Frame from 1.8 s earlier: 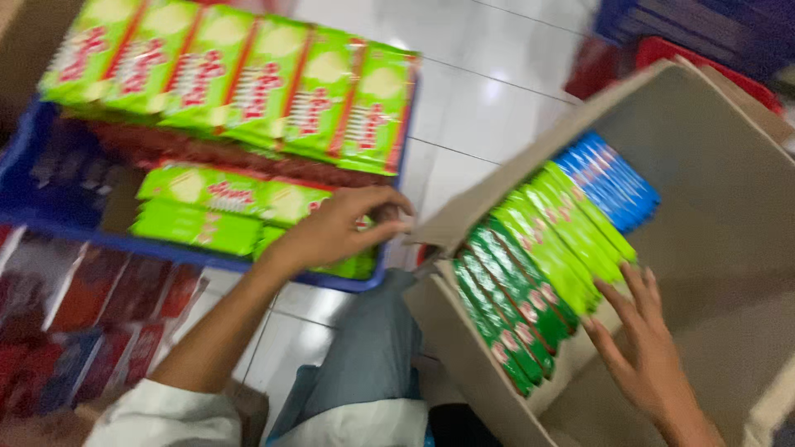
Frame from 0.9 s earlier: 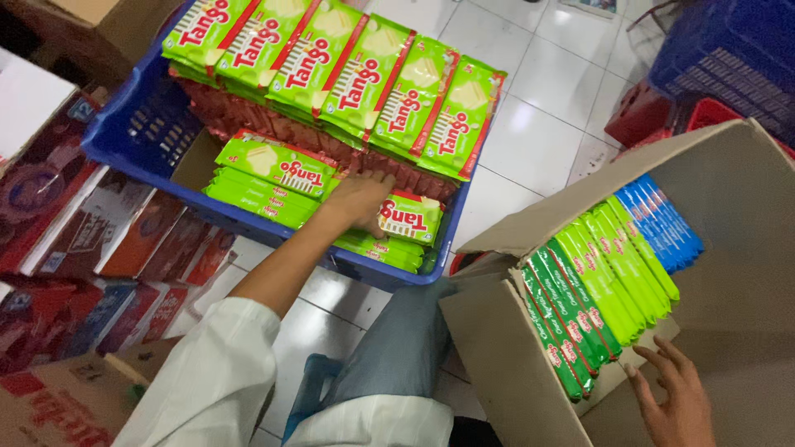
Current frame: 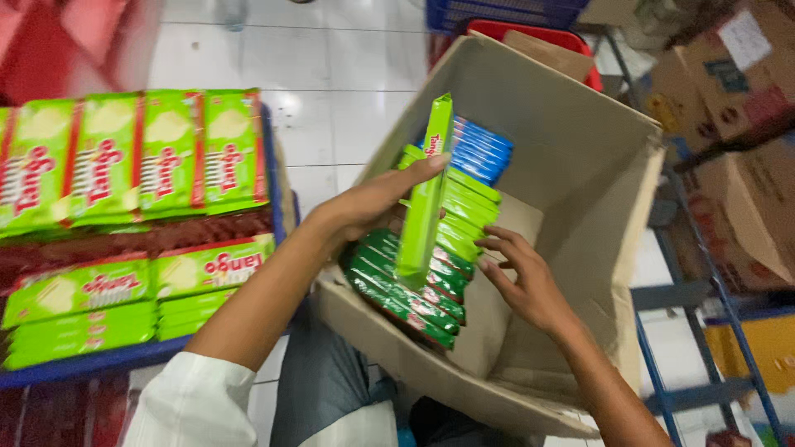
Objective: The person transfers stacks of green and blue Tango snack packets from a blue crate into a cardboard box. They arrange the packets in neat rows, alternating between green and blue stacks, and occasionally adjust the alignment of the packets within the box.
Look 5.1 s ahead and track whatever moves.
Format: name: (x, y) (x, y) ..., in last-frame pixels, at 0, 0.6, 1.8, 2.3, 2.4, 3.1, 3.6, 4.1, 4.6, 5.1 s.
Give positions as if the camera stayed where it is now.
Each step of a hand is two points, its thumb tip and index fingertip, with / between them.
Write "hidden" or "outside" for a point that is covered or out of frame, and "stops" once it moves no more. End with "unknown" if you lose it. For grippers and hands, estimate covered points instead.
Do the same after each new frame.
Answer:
light green Tango wafer packet: (425, 189) (484, 197) (456, 158) stops
light green Tango wafer packet: (214, 267) (214, 267) (214, 267) (214, 267) (214, 267) (214, 267) (214, 267) (247, 264) (248, 263) (212, 271)
left hand: (449, 160)/(452, 199) (526, 192)/(473, 200) (461, 235)/(448, 188) (458, 237)/(445, 190) (456, 239)/(443, 193) (293, 259)/(290, 221) (215, 289)/(190, 263) (233, 292)/(225, 250) (221, 302)/(225, 244) (201, 320)/(197, 258)
right hand: (482, 263)/(475, 247) (489, 219)/(491, 196) (446, 167)/(452, 156) (442, 173)/(456, 150) (439, 176)/(454, 156) (439, 338)/(432, 288) (449, 333)/(432, 288) (448, 332)/(433, 290) (447, 328)/(434, 286) (452, 327)/(439, 286)

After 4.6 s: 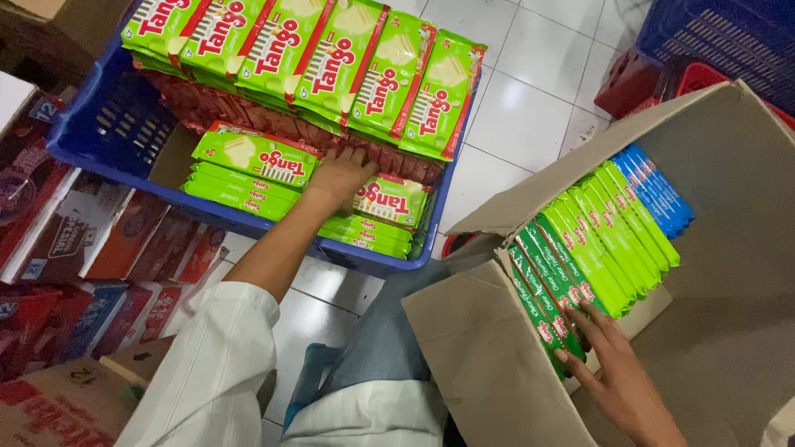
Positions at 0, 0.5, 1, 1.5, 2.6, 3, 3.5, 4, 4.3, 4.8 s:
light green Tango wafer packet: (383, 197) (373, 194) (500, 208) (738, 255) (659, 193) (659, 203) stops
light green Tango wafer packet: (256, 155) (256, 155) (256, 155) (256, 155) (256, 155) (256, 155) (256, 155) (256, 155) (262, 164) (264, 169)
left hand: (347, 220)/(373, 171) (351, 232)/(365, 176) (487, 216)/(482, 231) (744, 281)/(706, 208) (618, 253)/(621, 206) (613, 253)/(616, 207) (620, 278)/(654, 257) (303, 218)/(300, 192) (276, 197)/(282, 163) (274, 165)/(285, 149)
right hand: (561, 361)/(564, 314) (565, 362)/(568, 317) (578, 363)/(582, 329) (734, 284)/(697, 265) (643, 213)/(647, 198) (641, 206)/(667, 191) (586, 274)/(605, 248) (547, 373)/(537, 337) (565, 381)/(551, 346) (563, 381)/(554, 349)

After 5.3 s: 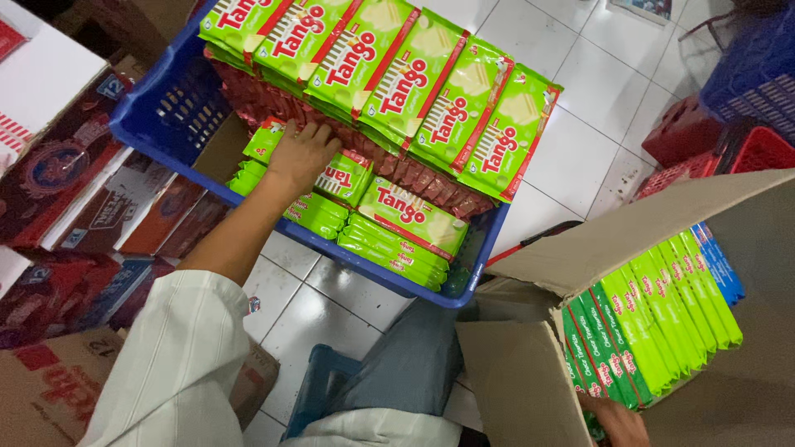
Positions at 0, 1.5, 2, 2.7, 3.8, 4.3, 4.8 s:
light green Tango wafer packet: (308, 161) outside outside (708, 261) (727, 279) stops
left hand: (310, 176)/(333, 151) outside (791, 394)/(744, 307) (662, 349)/(685, 296) (655, 349)/(683, 298) (658, 350)/(681, 300) (696, 389)/(726, 343)
right hand: (576, 446)/(575, 395) (751, 442)/outside outside (715, 288)/(717, 264) (707, 278)/(736, 265) (698, 289)/(729, 275) (651, 373)/(655, 343)

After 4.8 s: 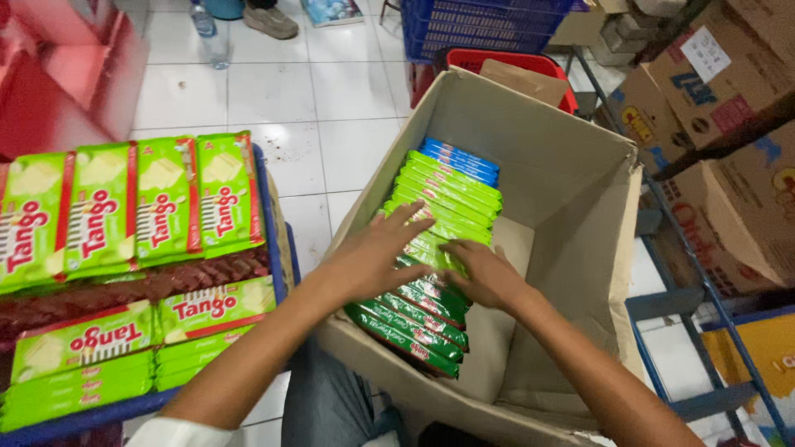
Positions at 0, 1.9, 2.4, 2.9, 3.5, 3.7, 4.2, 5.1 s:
light green Tango wafer packet: (84, 340) (92, 342) (94, 343) (98, 332) (311, 214) (396, 187) (454, 236) (472, 250)
left hand: (428, 278)/(431, 231) (116, 358)/(125, 312) (125, 359)/(127, 299) (124, 373)/(106, 287) (347, 270)/(266, 151) (434, 234)/(348, 117) (473, 223)/(417, 175) (469, 278)/(430, 220)

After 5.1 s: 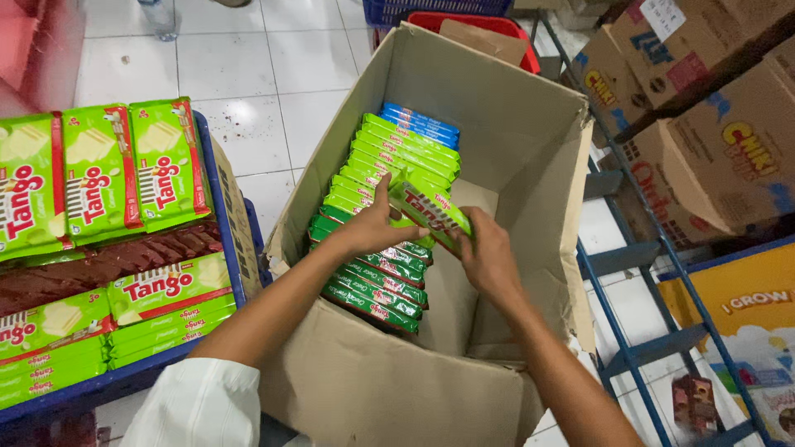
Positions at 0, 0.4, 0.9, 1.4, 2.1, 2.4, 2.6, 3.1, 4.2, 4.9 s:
light green Tango wafer packet: (431, 211) (494, 138) (412, 125) stops
light green Tango wafer packet: (169, 288) (169, 288) (169, 288) (169, 288) (169, 288) (169, 288) (169, 288) (169, 288) (181, 280) (146, 294)
left hand: (427, 238)/(389, 184) (401, 200)/(398, 153) (402, 201)/(391, 162) (400, 203)/(390, 163) (403, 206)/(392, 169) (402, 229)/(399, 185) (378, 241)/(385, 194) (153, 304)/(151, 283) (161, 313)/(164, 262) (127, 321)/(119, 296)
right hand: (454, 241)/(455, 220) (513, 155)/(511, 137) (420, 139)/(415, 127) (387, 130)/(398, 107) (394, 244)/(411, 196) (402, 264)/(408, 222) (395, 263)/(404, 225) (404, 261)/(412, 219) stops

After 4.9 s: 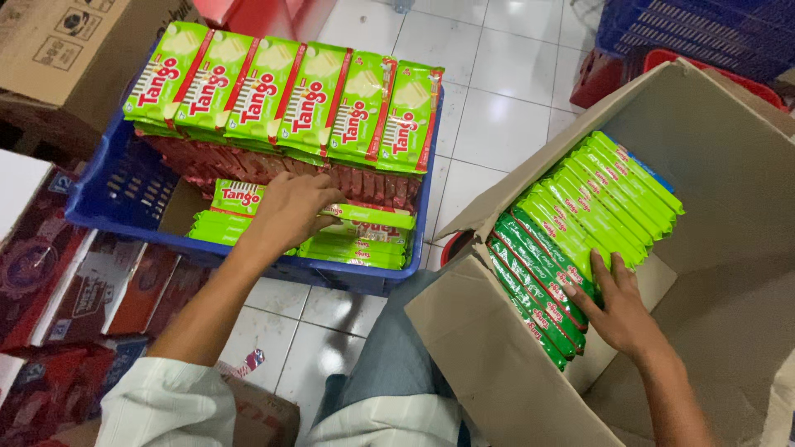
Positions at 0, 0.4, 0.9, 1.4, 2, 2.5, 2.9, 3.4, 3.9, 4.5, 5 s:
light green Tango wafer packet: (358, 215) (447, 177) (661, 212) (755, 188) (682, 166) (662, 152) stops
left hand: (337, 229)/(340, 207) (411, 188)/(423, 165) (617, 211)/(633, 197) (699, 195)/(743, 136) (641, 221)/(649, 168) (633, 218)/(639, 173) (619, 224)/(621, 183) (553, 170)/(565, 145) (331, 232)/(339, 203) (364, 264)/(369, 233) (417, 204)/(419, 181)
right hand: (574, 298)/(595, 260) (564, 293)/(592, 261) (693, 263)/(738, 230) (768, 222)/(787, 199) (680, 181)/(675, 164) (650, 163)/(647, 152) (634, 171)/(654, 156) (591, 258)/(603, 235) (615, 309)/(610, 293) (612, 306)/(605, 290) (606, 306)/(601, 290)

